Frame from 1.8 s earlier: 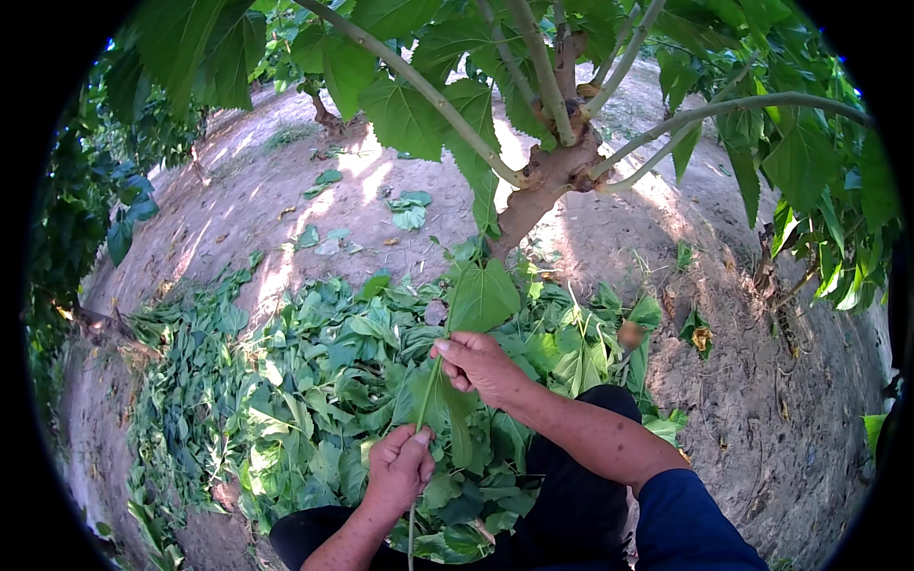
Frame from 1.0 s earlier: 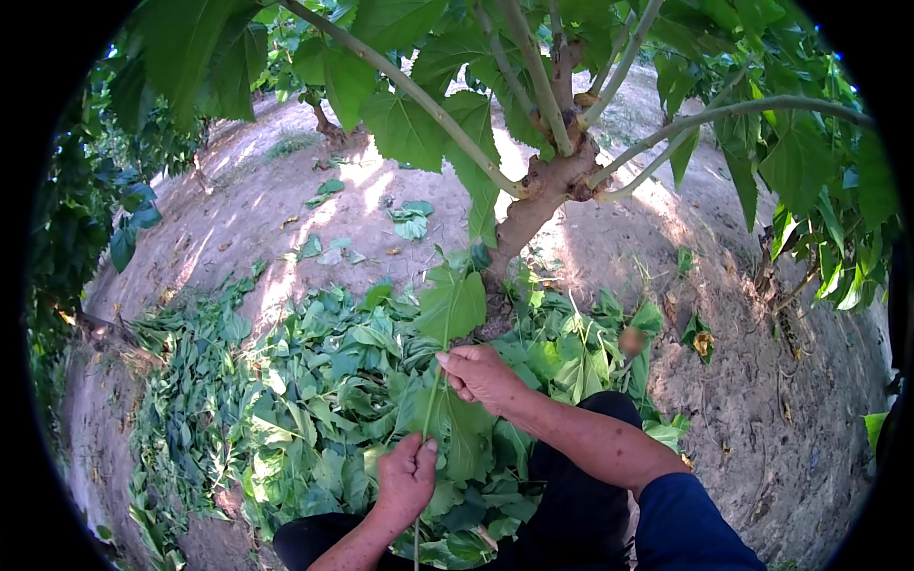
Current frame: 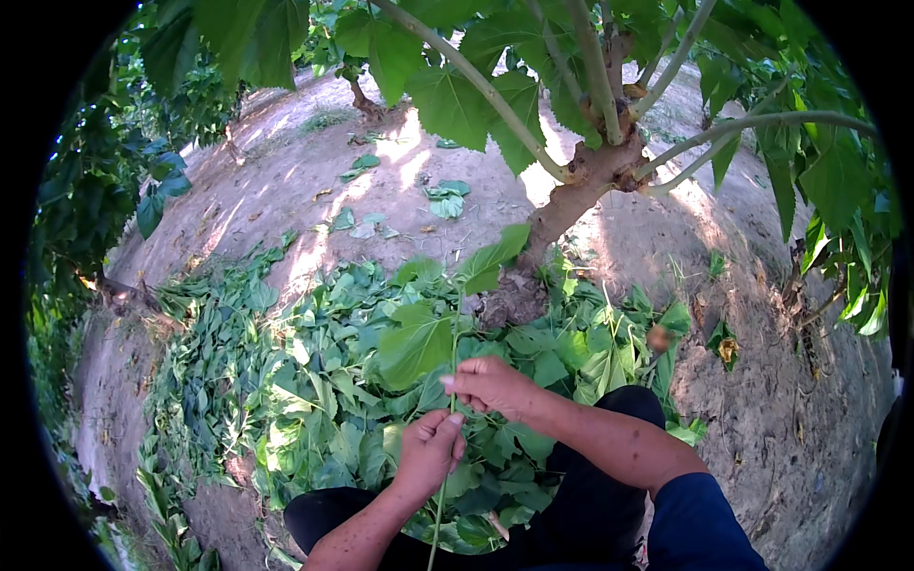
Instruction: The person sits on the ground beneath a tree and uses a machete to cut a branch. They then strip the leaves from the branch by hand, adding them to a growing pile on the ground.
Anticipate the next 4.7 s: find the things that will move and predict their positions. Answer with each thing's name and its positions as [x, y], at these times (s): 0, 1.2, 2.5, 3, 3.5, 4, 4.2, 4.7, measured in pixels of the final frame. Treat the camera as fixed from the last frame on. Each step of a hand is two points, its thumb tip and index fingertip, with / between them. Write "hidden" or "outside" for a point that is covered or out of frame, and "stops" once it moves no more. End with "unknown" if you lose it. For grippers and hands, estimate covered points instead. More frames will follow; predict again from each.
thin green branch: [448, 443] [437, 428] [451, 415] [441, 432] [437, 437] [445, 434] [453, 434] [450, 428]
left hand: [459, 414]/[465, 430] [447, 406]/[454, 422] [449, 420]/[463, 430] [442, 409]/[453, 418] [441, 407]/[452, 417] [450, 411]/[458, 419] stops
right hand: [445, 376]/[453, 392] [448, 388]/[457, 408] [481, 327]/[481, 323] [463, 379]/[474, 377] [463, 384]/[475, 383] [466, 385]/[470, 398] [465, 387]/[461, 401] [465, 379]/[460, 392]

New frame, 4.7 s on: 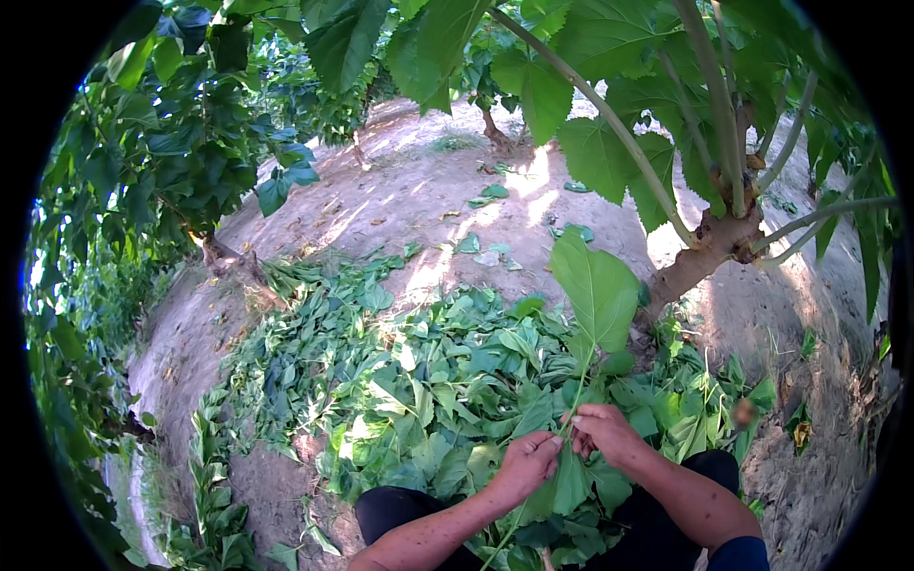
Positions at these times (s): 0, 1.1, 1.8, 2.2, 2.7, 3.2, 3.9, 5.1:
left hand: [559, 438]/[566, 448] [566, 444]/[569, 459] [565, 443]/[567, 456] [559, 440]/[556, 450] [572, 456]/[564, 459] [566, 452]/[565, 459] stops
right hand: [575, 416]/[567, 426] [572, 420]/[566, 435] [570, 422]/[567, 439] [572, 412]/[575, 414] [603, 378]/[605, 364] [593, 392]/[595, 396] [564, 420]/[574, 424] [553, 428]/[561, 446]

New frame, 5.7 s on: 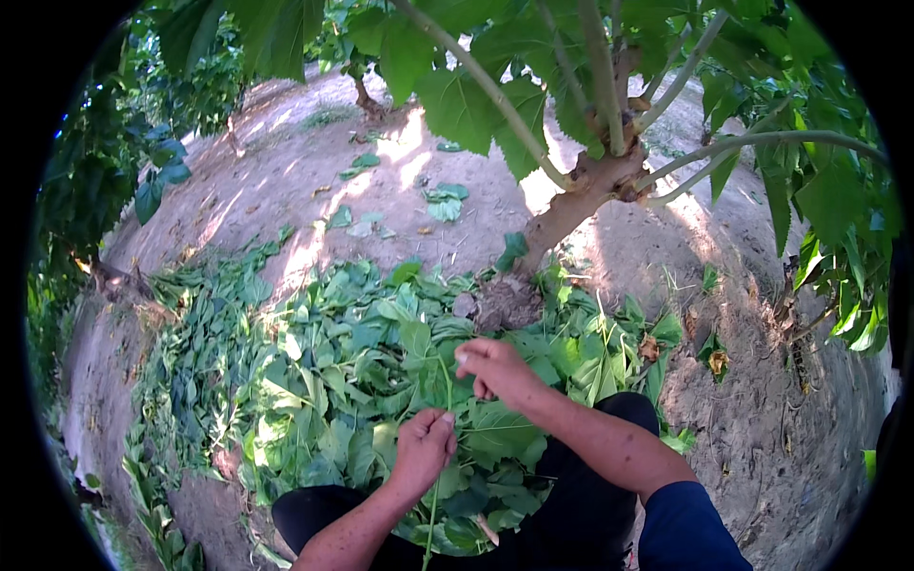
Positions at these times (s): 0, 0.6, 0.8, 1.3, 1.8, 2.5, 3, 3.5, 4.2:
thin green branch: [444, 448] [448, 453] [449, 449] [421, 432] [466, 444] [452, 439] [450, 439] [452, 445] [457, 452]
left hand: [450, 415]/[454, 429] [458, 418]/[464, 430] [458, 419]/[464, 430] [429, 399]/[438, 410] [475, 425]/[481, 436] [456, 414]/[461, 427] [459, 415]/[463, 426] [461, 420]/[466, 430] [467, 426]/[471, 435]
right hand: [460, 357]/[456, 359] [462, 360]/[453, 354] [463, 368]/[454, 361] [467, 375]/[466, 374] [469, 371]/[467, 375] [466, 372]/[463, 377] [469, 366]/[468, 370] [469, 367]/[468, 371] [494, 334]/[491, 338]

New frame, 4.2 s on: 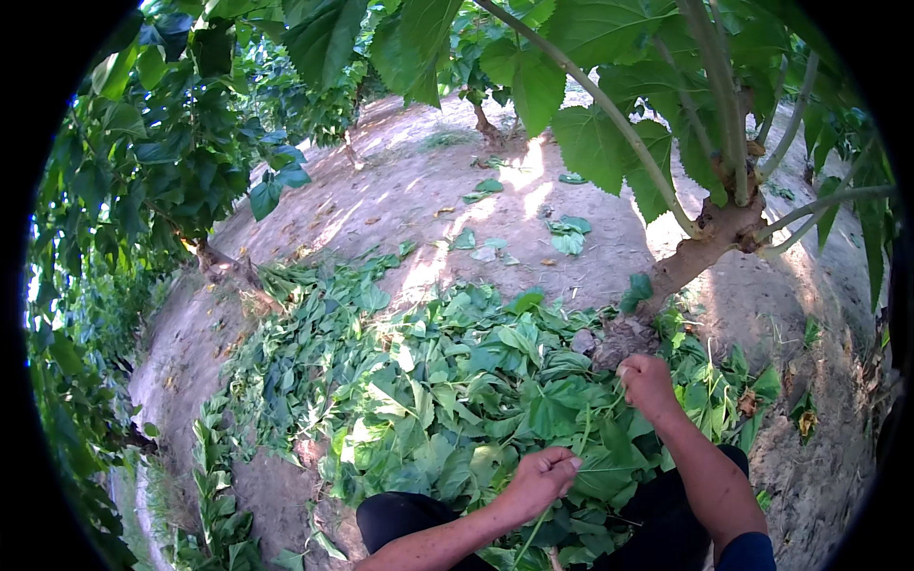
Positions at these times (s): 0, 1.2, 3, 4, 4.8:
thin green branch: [563, 482] [549, 470] [502, 409] [541, 431] [523, 430]
left hand: [579, 459]/[579, 468] [565, 449]/[564, 458] [502, 418]/[496, 414] [553, 438]/[546, 426] outside/[501, 555]
right hand: [617, 374]/[614, 377] [567, 417]/[574, 432] [589, 394]/[583, 404] [564, 416]/[556, 423] [564, 404]/[553, 417]

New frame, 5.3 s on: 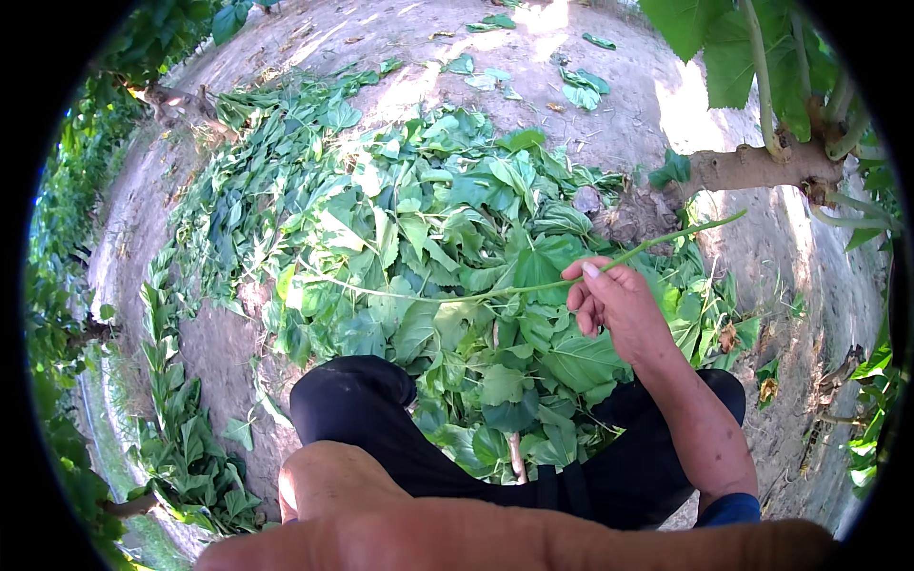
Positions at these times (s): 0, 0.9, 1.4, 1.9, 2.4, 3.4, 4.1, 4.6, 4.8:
thin green branch: [526, 290] [524, 286] [525, 285] [528, 285] [534, 279] [534, 259] [480, 258] [475, 247] [486, 253]
right hand: [588, 265]/[568, 279] [588, 262]/[568, 276] [591, 261]/[571, 277] [598, 258]/[576, 275] [613, 252]/[592, 265] [728, 226]/[699, 232] [703, 225]/[676, 229] [709, 224]/[680, 222] [719, 222]/[690, 224]

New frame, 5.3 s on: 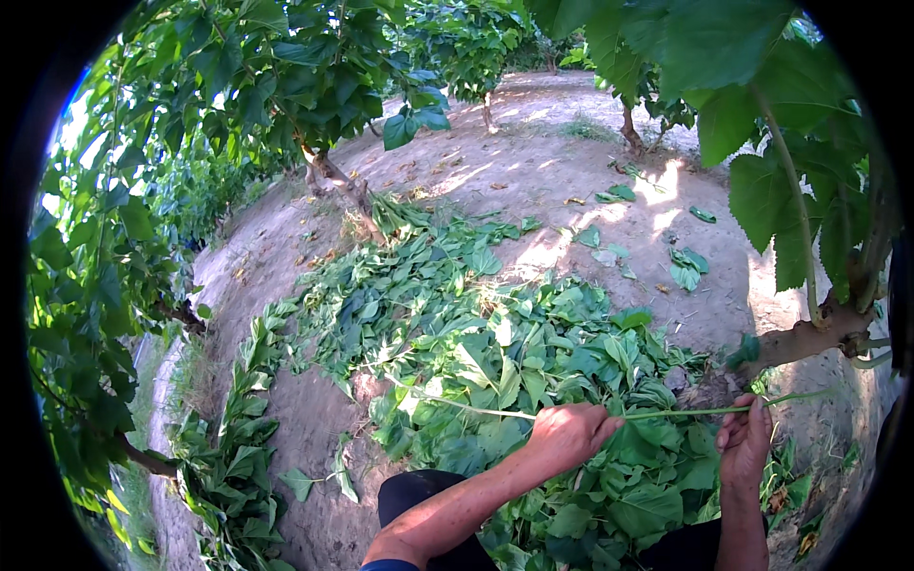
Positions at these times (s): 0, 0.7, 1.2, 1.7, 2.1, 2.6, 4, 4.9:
thin green branch: [611, 417] [607, 459] [605, 457] [598, 439] [585, 432] [593, 439] [667, 446] [732, 423]
left hand: [621, 422]/[594, 427] [629, 462]/[603, 462] [631, 468]/[616, 463] [629, 447]/[603, 442] [627, 446]/[603, 442] [631, 454]/[614, 443] [642, 429]/[629, 429] [616, 472]/[619, 458]
right hand: [763, 396]/[744, 402] [665, 450]/[666, 446] [639, 474]/[641, 466] [658, 458]/[663, 452] [646, 468]/[651, 462] [652, 463]/[655, 458] [722, 470]/[714, 457] [752, 441]/[753, 437]

